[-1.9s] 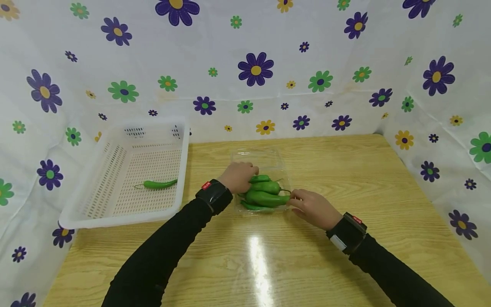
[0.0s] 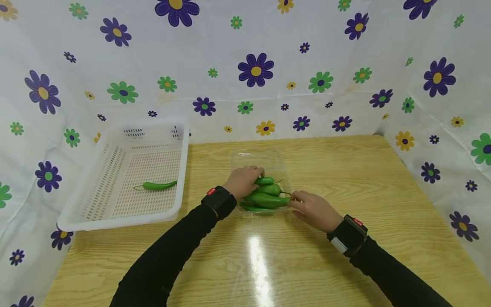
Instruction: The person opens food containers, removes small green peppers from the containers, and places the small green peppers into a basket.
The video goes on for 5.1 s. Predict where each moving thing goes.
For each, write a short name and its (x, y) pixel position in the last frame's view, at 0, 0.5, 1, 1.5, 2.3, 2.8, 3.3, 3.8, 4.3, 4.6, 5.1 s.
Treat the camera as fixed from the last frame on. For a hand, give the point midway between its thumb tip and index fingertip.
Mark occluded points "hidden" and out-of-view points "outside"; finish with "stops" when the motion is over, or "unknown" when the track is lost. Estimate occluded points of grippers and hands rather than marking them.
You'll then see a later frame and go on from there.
small curved green pepper: (261, 181) (261, 180) (255, 177) (242, 167) (181, 152) (153, 154) (157, 165) (164, 171) (166, 175) stops
left hand: (253, 180) (252, 180) (247, 177) (234, 168) (179, 155) (151, 158) (155, 168) (161, 173) (163, 175) stops

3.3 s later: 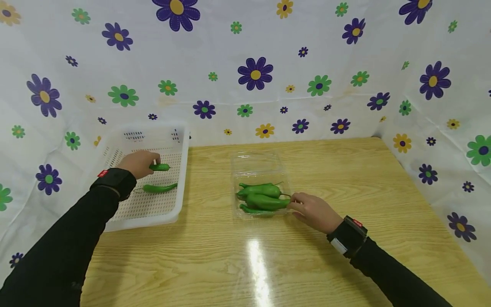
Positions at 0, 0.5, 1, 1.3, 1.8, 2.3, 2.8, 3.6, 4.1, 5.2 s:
small curved green pepper: (157, 167) (164, 174) stops
left hand: (155, 170) (161, 175) (163, 178) (164, 179) (165, 179) (165, 178) (161, 172) (206, 161) (252, 188) (263, 201)

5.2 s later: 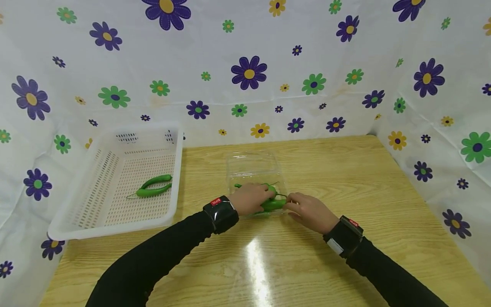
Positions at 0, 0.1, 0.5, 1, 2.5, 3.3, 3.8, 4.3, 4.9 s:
large plump green pepper: (267, 204) (267, 204) (267, 205) (267, 204) (268, 204) (268, 199) (269, 196) (260, 181) (217, 159)
left hand: (259, 202) (259, 202) (260, 201) (259, 202) (258, 203) (257, 198) (258, 195) (249, 183) (211, 161)

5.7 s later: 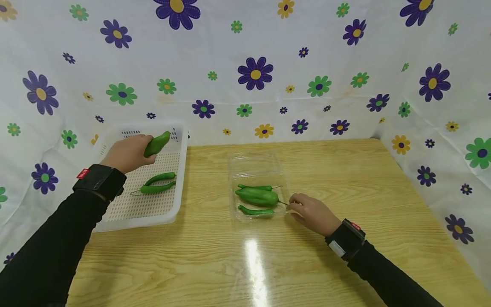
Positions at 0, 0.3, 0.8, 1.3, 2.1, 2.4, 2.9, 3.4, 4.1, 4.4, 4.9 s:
large plump green pepper: (153, 148) (145, 151) (141, 157) (137, 164) (134, 170) (133, 172) (134, 172) (133, 173) (132, 173) (128, 178) (128, 178)
left hand: (152, 154) (144, 158) (142, 163) (137, 171) (134, 178) (133, 179) (133, 179) (130, 178) (130, 177) (132, 171) (154, 165)

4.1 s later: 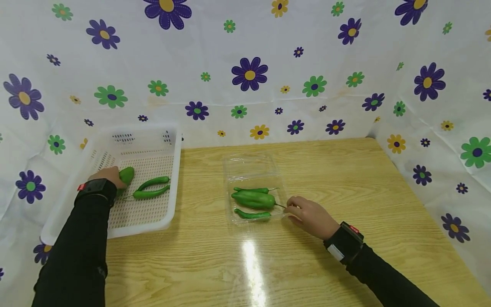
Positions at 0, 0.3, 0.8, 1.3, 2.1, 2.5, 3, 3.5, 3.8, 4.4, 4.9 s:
left hand: (122, 182) (124, 175) (146, 169) (191, 173) (246, 204) (249, 209) (249, 213) stops

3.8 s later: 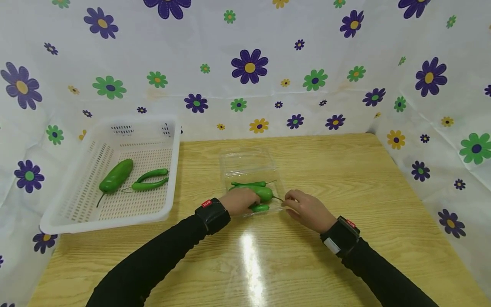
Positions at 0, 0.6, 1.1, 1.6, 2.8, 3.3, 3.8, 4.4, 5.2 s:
slender green pepper: (256, 208) (256, 208) (256, 208) (257, 207) (215, 182) (172, 160) (143, 149) (147, 155) (156, 162)
left hand: (247, 208) (247, 208) (247, 208) (246, 208) (211, 184) (171, 165) (145, 155) (149, 157) (157, 164)

